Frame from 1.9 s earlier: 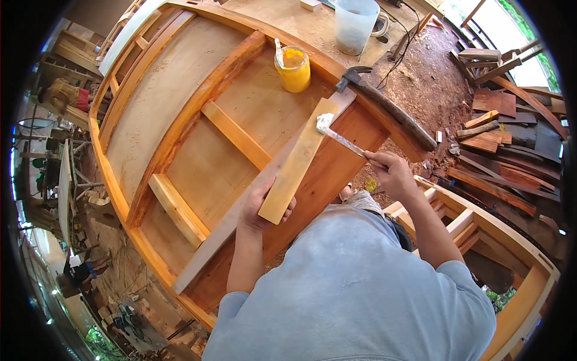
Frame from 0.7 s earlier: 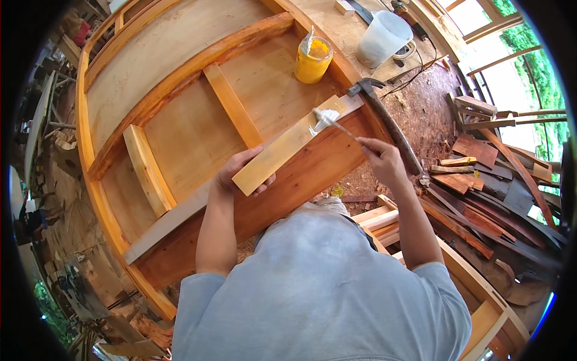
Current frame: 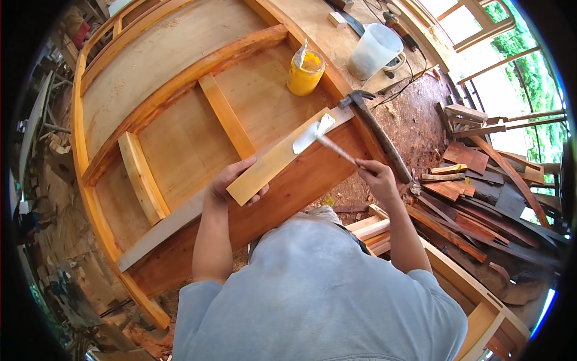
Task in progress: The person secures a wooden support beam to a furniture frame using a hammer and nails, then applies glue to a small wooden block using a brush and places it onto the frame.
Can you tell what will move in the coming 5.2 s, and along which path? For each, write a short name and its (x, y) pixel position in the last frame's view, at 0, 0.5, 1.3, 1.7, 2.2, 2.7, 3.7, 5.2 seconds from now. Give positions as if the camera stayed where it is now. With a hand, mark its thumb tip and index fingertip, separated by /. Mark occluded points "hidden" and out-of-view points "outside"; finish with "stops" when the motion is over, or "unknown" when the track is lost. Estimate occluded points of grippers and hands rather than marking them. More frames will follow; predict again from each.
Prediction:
flat wooden block: (281, 157) (282, 156) (282, 156) (283, 156) (283, 155) (283, 156) (284, 156) (295, 159)
thin glue spreader stick: (337, 149) (330, 146) (319, 158) (334, 149) (339, 130) (333, 134) (307, 153) (329, 157)
left hand: (251, 155)/(271, 159) (250, 152)/(268, 171) (250, 152)/(268, 171) (251, 153)/(268, 170) (252, 153)/(270, 165) (253, 152)/(270, 166) (253, 153)/(272, 169) (265, 160)/(286, 173)
right hand: (360, 165)/(358, 156) (359, 157)/(356, 149) (349, 166)/(345, 158) (357, 164)/(356, 154) (357, 151)/(357, 143) (346, 159)/(345, 148) (329, 180)/(324, 169) (354, 183)/(348, 172)

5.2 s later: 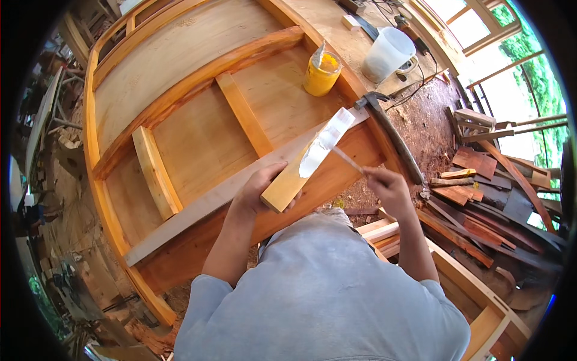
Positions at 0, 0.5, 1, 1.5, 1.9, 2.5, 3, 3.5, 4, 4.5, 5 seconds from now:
flat wooden block: (311, 158) (314, 160) (316, 158) (317, 158) (316, 158) (316, 157) (317, 159) (316, 158) (293, 171) stops
thin glue spreader stick: (344, 157) (318, 193) (343, 162) (321, 176) (333, 173) (320, 183) (341, 143) (319, 193) (345, 136) (347, 136) (350, 135)
left hand: (282, 158)/(302, 172) (289, 158)/(310, 171) (291, 158)/(311, 168) (291, 158)/(310, 170) (290, 158)/(310, 168) (289, 155)/(309, 167) (292, 159)/(310, 168) (291, 161)/(308, 167) (263, 175)/(282, 184) stops
right hand: (368, 183)/(362, 172) (352, 206)/(343, 199) (369, 189)/(363, 180) (349, 206)/(342, 194) (358, 200)/(351, 190) (353, 205)/(348, 194) (366, 168)/(363, 158) (349, 214)/(341, 206) (363, 160)/(360, 153) (369, 160)/(366, 152) (372, 154)/(368, 147)

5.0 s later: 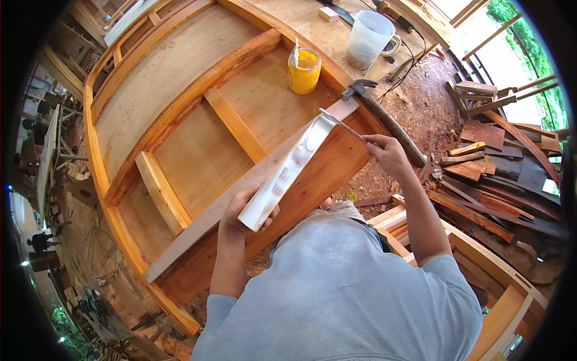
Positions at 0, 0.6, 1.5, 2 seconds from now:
flat wooden block: (288, 171) (290, 174) (291, 175) (262, 163)
thin glue spreader stick: (343, 126) (328, 162) (302, 194) (356, 95)
left hand: (257, 181)/(278, 189) (260, 183)/(280, 188) (262, 184)/(281, 188) (244, 185)/(258, 189)
right hand: (368, 143)/(364, 136) (363, 175)/(356, 166) (340, 200)/(332, 192) (383, 121)/(376, 113)

